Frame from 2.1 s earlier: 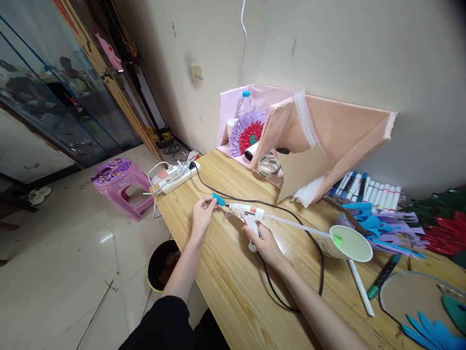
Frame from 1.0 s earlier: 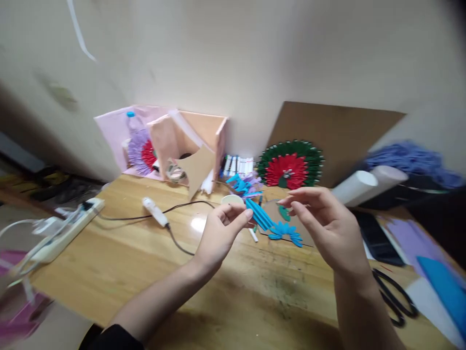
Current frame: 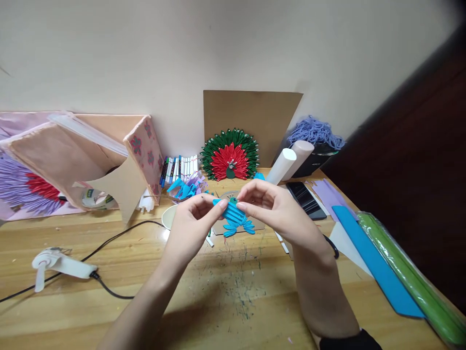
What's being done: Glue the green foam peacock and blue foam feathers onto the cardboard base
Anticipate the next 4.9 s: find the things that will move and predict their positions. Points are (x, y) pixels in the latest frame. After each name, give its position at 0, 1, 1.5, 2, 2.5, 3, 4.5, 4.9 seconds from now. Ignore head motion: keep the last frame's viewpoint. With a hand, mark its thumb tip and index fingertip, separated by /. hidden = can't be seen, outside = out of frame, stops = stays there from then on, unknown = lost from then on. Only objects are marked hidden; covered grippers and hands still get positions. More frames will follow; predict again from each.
blue pleated feather piece: (229, 208) (219, 204) (219, 204) (219, 205) (221, 206) (218, 207) (217, 208) (224, 217)
left hand: (229, 201)/(226, 207) (216, 196)/(216, 202) (216, 198)/(216, 205) (218, 200)/(218, 205) (221, 201)/(220, 208) (223, 204)/(222, 210) (223, 214)/(223, 205) (219, 217)/(224, 215)
right hand: (238, 204)/(241, 200) (240, 211)/(237, 209) (242, 212)/(236, 210) (241, 212)/(239, 210) (241, 213)/(242, 213) (239, 214)/(238, 212) (237, 211)/(236, 216) (233, 215)/(230, 218)

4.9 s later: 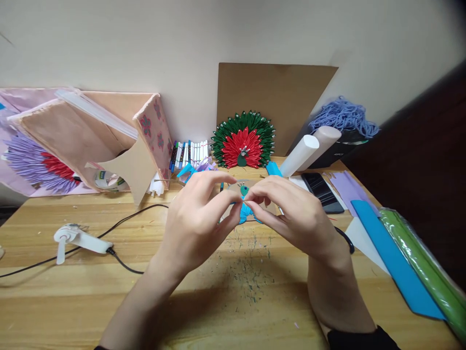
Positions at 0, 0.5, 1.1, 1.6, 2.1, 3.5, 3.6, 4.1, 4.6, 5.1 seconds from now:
blue pleated feather piece: (242, 204) (244, 207) (237, 197) (239, 198) (227, 189) (223, 186) stops
left hand: (237, 203)/(243, 202) (237, 206)/(244, 206) (231, 199)/(237, 198) (234, 200)/(240, 199) (228, 181)/(227, 182) (226, 181)/(224, 178) (225, 181)/(223, 178) (227, 183)/(224, 176) (221, 177)/(222, 191) (212, 201)/(207, 176)
right hand: (252, 202)/(249, 205) (253, 205)/(250, 209) (254, 191)/(249, 189) (242, 197)/(243, 194) (242, 191)/(243, 188) (245, 191)/(242, 190) (245, 191)/(242, 190) (245, 189)/(246, 189) (247, 189)/(245, 189) (243, 191)/(240, 192)

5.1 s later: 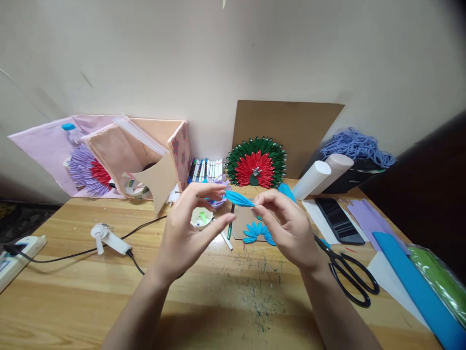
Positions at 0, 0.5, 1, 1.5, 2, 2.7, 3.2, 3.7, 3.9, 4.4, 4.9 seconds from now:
white hot glue gun: (110, 238) (110, 238) (110, 238) (110, 242) (117, 266) (114, 267) (116, 266) (120, 255) (108, 241) (112, 237) (112, 237)
blue pleated feather piece: (239, 199) (175, 254) (93, 292) (77, 287) (83, 281) (86, 281) (85, 282) (68, 287) (44, 300) (97, 327) (244, 267)
left hand: (231, 213)/(228, 192) (177, 255)/(181, 255) (86, 293)/(101, 290) (62, 294)/(82, 289) (66, 292)/(86, 288) (70, 291)/(88, 289) (69, 291)/(88, 289) (52, 297)/(76, 290) (18, 318)/(45, 303) outside/(73, 342) (217, 277)/(239, 273)
right hand: (256, 207)/(253, 208) (189, 257)/(191, 265) (136, 258)/(143, 257) (112, 255)/(115, 253) (119, 280)/(128, 286) (116, 282)/(128, 288) (117, 281)/(127, 287) (118, 270)/(123, 274) (109, 255)/(115, 254) (139, 256)/(137, 246) (276, 267)/(275, 255)

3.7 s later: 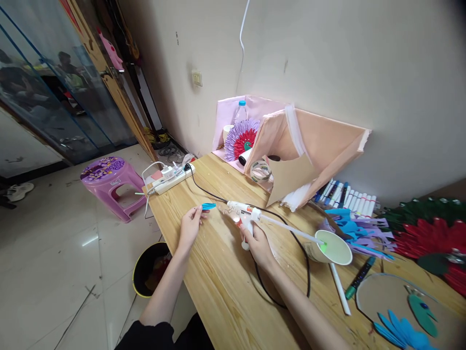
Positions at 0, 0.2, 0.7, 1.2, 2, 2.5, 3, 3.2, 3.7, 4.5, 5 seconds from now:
white hot glue gun: (245, 213) (236, 195) stops
blue pleated feather piece: (208, 206) (209, 207) (269, 267) outside hidden hidden hidden outside outside outside outside
left hand: (204, 206)/(208, 211) (201, 208)/(205, 208) (244, 262)/(262, 265) outside unknown
right hand: (242, 223)/(237, 226) (234, 206)/(233, 207) (256, 225)/(255, 215) unknown

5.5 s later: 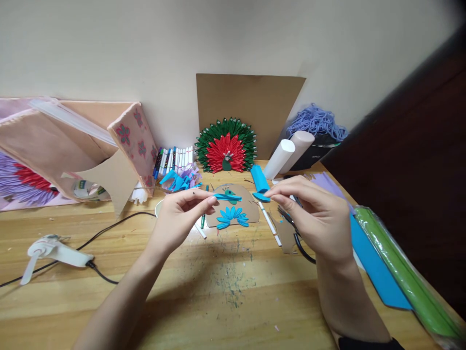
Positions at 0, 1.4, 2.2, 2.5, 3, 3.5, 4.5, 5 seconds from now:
blue pleated feather piece: (228, 197) (233, 207) (225, 198) (233, 209) (241, 226) (236, 213) (146, 183) (127, 185)
left hand: (216, 199)/(218, 201) (220, 206)/(223, 213) (214, 200)/(215, 202) (218, 209)/(224, 207) (228, 227)/(239, 224) (233, 211)/(228, 214) (142, 178)/(140, 184) (122, 183)/(120, 189)
right hand: (274, 195)/(268, 199) (251, 216)/(252, 209) unknown

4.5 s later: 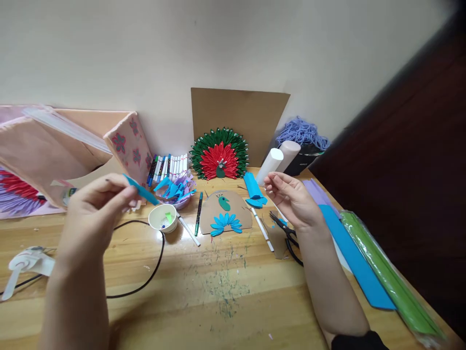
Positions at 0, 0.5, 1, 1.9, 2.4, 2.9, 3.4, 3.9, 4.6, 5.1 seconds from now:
blue pleated feather piece: (141, 191) (124, 193) (227, 229) (261, 231) (256, 221) (254, 222) (248, 224) (246, 224) stops
left hand: (138, 186)/(136, 192) (118, 191)/(116, 197) (224, 222)/(222, 230) (241, 227)/(239, 230) (242, 226)/(241, 224) (242, 222)/(240, 225) stops
right hand: (273, 178)/(270, 176) (254, 191)/(256, 189) (303, 182)/(364, 158) (267, 222)/(278, 206) (265, 218)/(278, 212) (263, 220)/(274, 212) (257, 222)/(267, 213) (253, 221)/(262, 213) (252, 222)/(261, 213) (250, 225)/(258, 215)

